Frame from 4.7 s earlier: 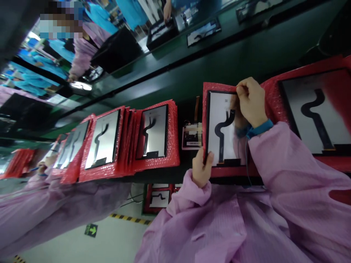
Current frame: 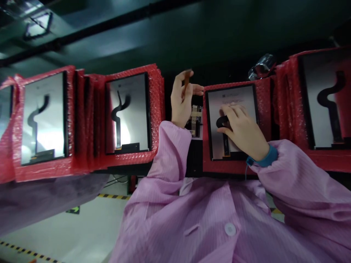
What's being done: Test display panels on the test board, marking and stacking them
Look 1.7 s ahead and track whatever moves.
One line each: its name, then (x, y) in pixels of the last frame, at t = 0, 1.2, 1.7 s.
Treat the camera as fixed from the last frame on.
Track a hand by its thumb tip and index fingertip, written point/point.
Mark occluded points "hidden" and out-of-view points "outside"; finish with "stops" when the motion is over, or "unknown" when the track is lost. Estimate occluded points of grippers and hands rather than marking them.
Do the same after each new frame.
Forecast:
orange test board ribbon cable: (185, 83) (213, 115) (213, 115)
left hand: (192, 82)/(195, 78) (213, 111)/(208, 118) (211, 113)/(209, 119)
right hand: (219, 128)/(220, 108) (218, 117)/(218, 123) (217, 118)/(217, 122)

